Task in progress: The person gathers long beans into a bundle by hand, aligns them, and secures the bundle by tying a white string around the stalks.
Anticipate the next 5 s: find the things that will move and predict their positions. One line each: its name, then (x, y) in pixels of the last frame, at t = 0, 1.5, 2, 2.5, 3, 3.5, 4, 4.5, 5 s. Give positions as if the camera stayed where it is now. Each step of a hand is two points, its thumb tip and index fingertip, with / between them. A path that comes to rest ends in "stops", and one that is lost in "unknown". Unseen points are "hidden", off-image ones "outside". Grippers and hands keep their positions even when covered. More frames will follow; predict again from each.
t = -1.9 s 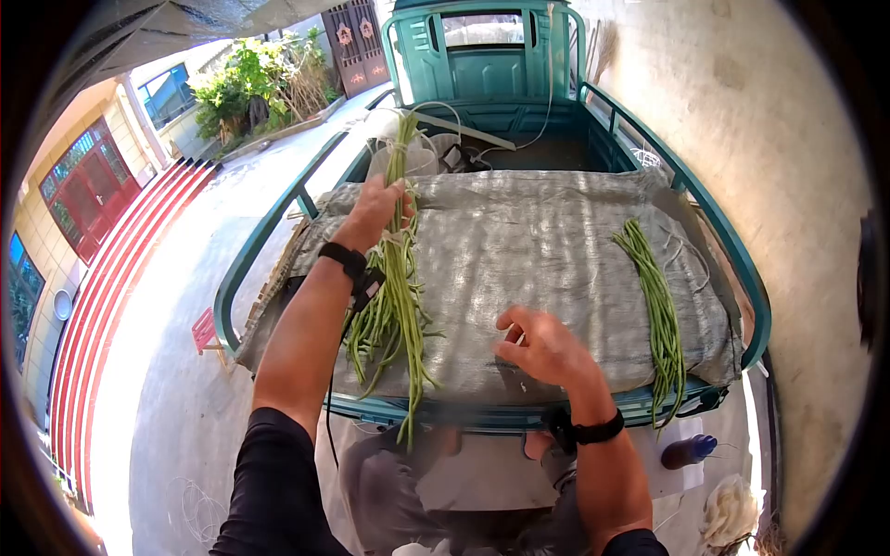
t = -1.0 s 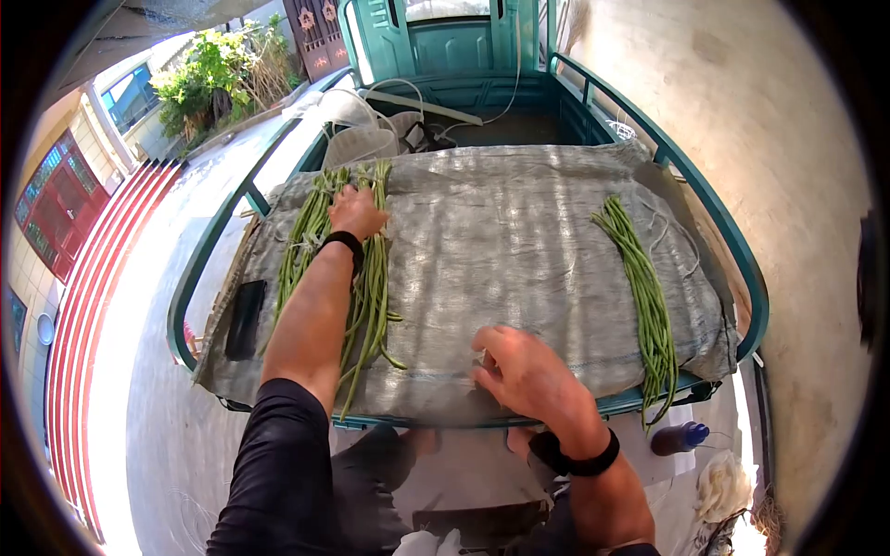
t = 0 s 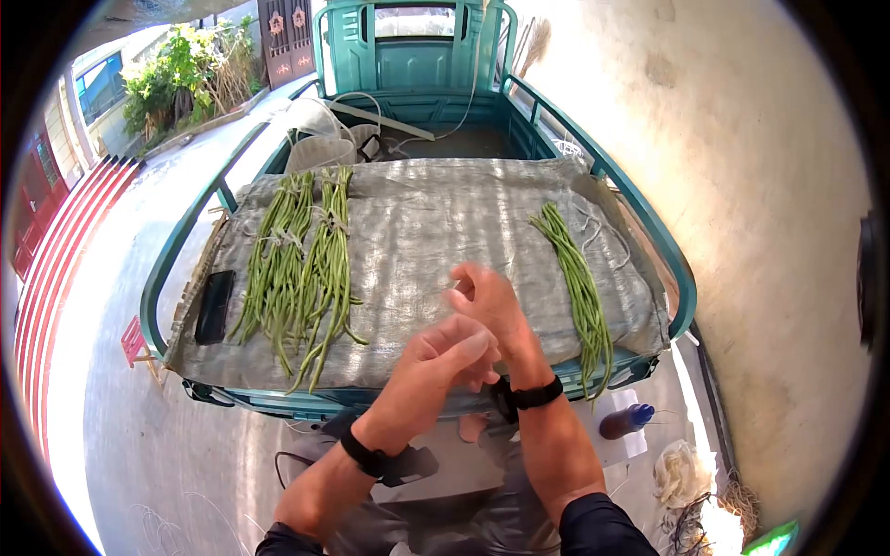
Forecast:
loose pile of long beans: (580, 285) (572, 268) (574, 262) (503, 288) stops
small untied bunch of long beans: hidden hidden hidden hidden hidden hidden (507, 257) (480, 255) (396, 300)
left hand: (479, 333)/(486, 346) (427, 339)/(421, 338) (437, 343)/(431, 340) (453, 353)/(446, 349) (458, 355)/(450, 349) (462, 360)/(454, 353) (462, 361)/(454, 356) (445, 331)/(443, 324) (379, 292)/(394, 292)
right hand: (451, 293)/(459, 277) (552, 237)/(564, 231) (549, 228)/(555, 232) (469, 285)/(472, 266) (482, 267)/(486, 257) (488, 279)/(489, 275) (506, 262)/(511, 257) (475, 263)/(481, 255) (408, 315)/(416, 300)

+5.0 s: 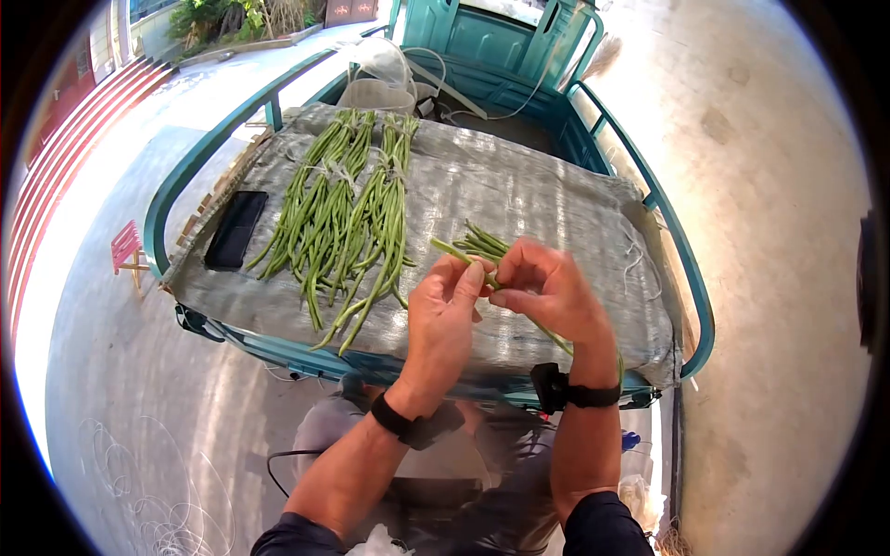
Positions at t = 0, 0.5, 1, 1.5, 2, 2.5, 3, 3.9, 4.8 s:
small untied bunch of long beans: (489, 278) (460, 270) (405, 257) (417, 261) (449, 272) (458, 276) (469, 274) (447, 281) (441, 286)
left hand: (480, 265)/(490, 269) (445, 249)/(459, 254) (371, 228)/(391, 233) (386, 231)/(403, 237) (445, 250)/(459, 262) (455, 254)/(469, 257) (464, 263)/(476, 256) (436, 246)/(445, 247) (428, 248)/(458, 242)
right hand: (496, 297)/(508, 283) (497, 328)/(502, 318) (555, 296)/(550, 288) (544, 291)/(554, 288) (563, 245)/(552, 249) (489, 282)/(476, 293) (479, 298)/(473, 309) (445, 313)/(450, 301) (437, 322)/(429, 326)

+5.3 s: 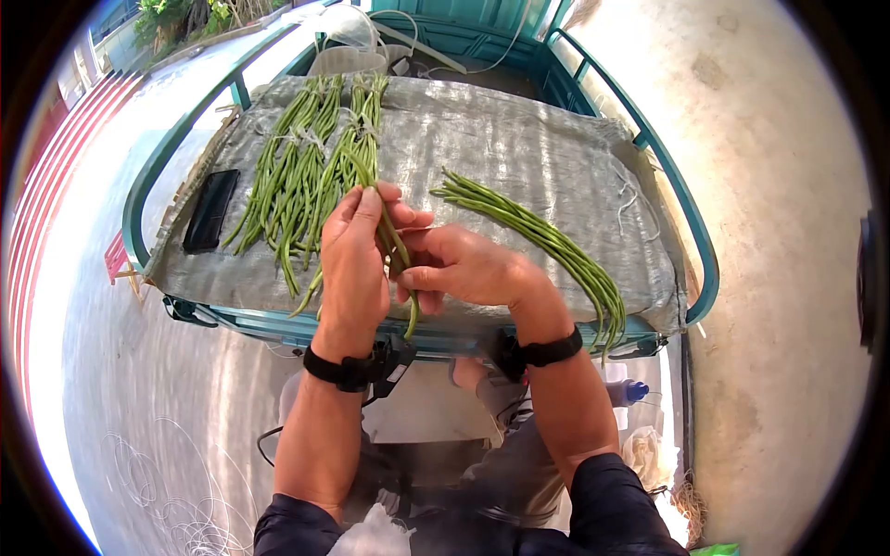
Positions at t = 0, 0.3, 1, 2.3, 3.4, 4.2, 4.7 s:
small untied bunch of long beans: (391, 236) (364, 230) (384, 231) (408, 227) (393, 221) (323, 233) (339, 239)
left hand: (367, 189)/(391, 193) (340, 187)/(363, 185) (371, 192)/(389, 194) (403, 208)/(424, 207) (375, 197)/(396, 196) (291, 194)/(304, 191) (301, 193)/(312, 189)
right hand: (404, 279)/(404, 287) (496, 210)/(497, 210) (531, 226)/(536, 220) (523, 168)/(540, 160) (431, 269)/(440, 261) (458, 306)/(455, 284) (572, 208)/(568, 210)

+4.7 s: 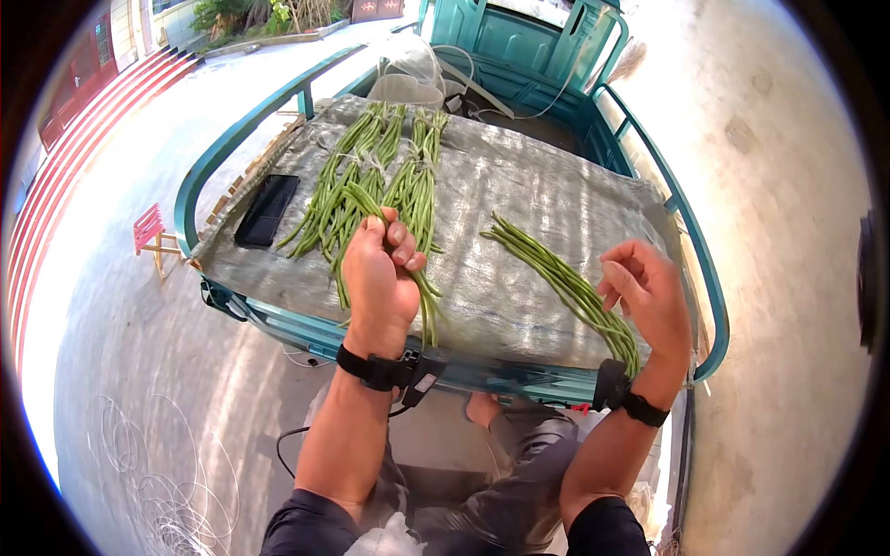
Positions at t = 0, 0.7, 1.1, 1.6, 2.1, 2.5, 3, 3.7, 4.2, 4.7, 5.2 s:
small untied bunch of long beans: (405, 264) (436, 270) (447, 268) (457, 270) (460, 272) (462, 269) (445, 272) (437, 269) (449, 278) (455, 279) (465, 284)
left hand: (376, 215)/(388, 214) (426, 232)/(447, 227) (443, 242)/(459, 233) (455, 244)/(470, 239) (454, 239)/(468, 241) (465, 241)/(473, 247) (432, 232)/(445, 236) (422, 222)/(440, 227) (445, 238)/(462, 234) (449, 240)/(466, 238) (463, 250)/(478, 250)
right hand: (610, 267)/(607, 268) (561, 291)/(563, 290) (557, 273)/(563, 273) (489, 283)/(504, 281) (470, 305)/(486, 297) (472, 301)/(486, 297) (469, 322)/(479, 308) (563, 265)/(568, 265) (565, 275)/(573, 270) (569, 271)/(571, 269) (576, 254)/(578, 255)

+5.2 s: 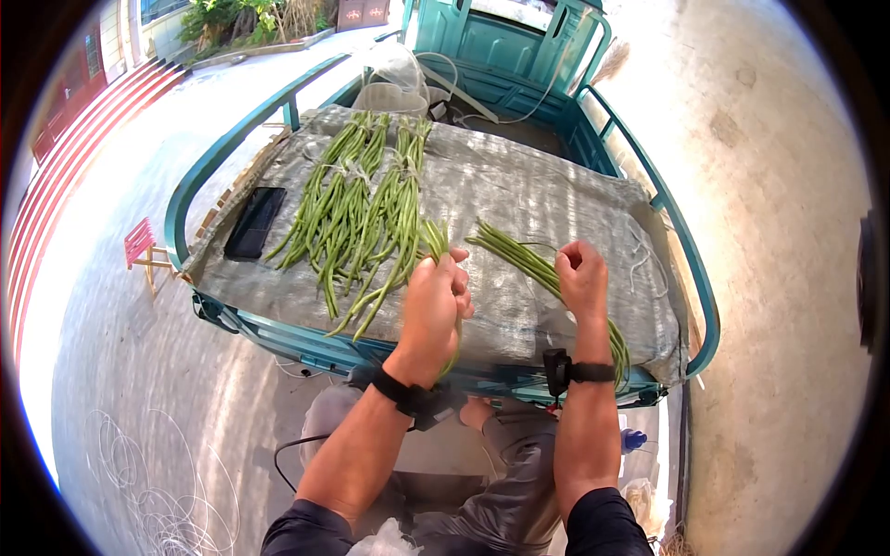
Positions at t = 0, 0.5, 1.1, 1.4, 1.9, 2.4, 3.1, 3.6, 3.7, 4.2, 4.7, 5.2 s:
small untied bunch of long beans: (451, 289) (483, 302) (470, 291) (475, 291) (475, 290) (465, 288) (424, 281) (435, 285) (436, 285) (447, 287) stops
left hand: (447, 256)/(462, 255) (487, 282)/(499, 284) (464, 264)/(481, 271) (467, 258)/(482, 271) (467, 262)/(481, 269) (454, 260)/(470, 260) (413, 241)/(427, 239) (430, 247)/(444, 246) (432, 249)/(445, 248) (444, 258)/(457, 259) (437, 251)/(452, 256) (433, 254)/(454, 257)
right hand: (561, 256)/(563, 256) (530, 241)/(531, 245) (494, 305)/(499, 302) (498, 317)/(502, 310) (496, 325)/(502, 316) (485, 336)/(491, 320) (548, 286)/(546, 294) (556, 283)/(557, 278) (548, 286)/(551, 281) (534, 284)/(541, 283) (531, 254)/(533, 245) (491, 298)/(493, 281)

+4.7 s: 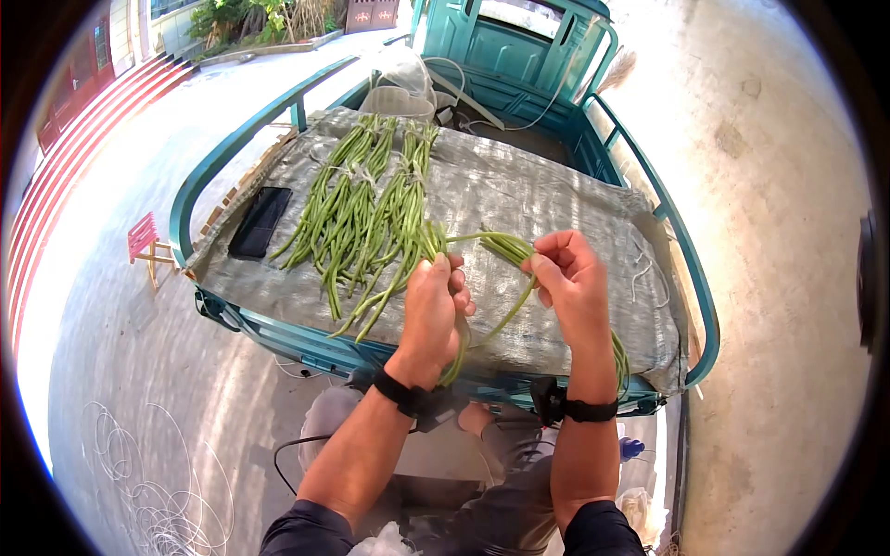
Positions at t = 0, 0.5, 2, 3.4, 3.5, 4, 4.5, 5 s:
small untied bunch of long beans: (453, 295) (453, 295) (488, 295) (529, 308) (529, 311) (531, 328) (483, 301) (469, 300)
left hand: (441, 256)/(456, 261) (437, 258)/(458, 262) (480, 266)/(498, 269) (533, 317)/(536, 312) (529, 321)/(536, 313) (535, 318)/(556, 330) (487, 275)/(502, 288) (467, 271)/(483, 279)
right hand: (534, 261)/(537, 252) (494, 304)/(497, 288) (528, 266)/(525, 264) (530, 285)/(531, 286) (536, 282)/(535, 284) (556, 284)/(550, 288) (585, 255)/(581, 255) (559, 291)/(565, 286)

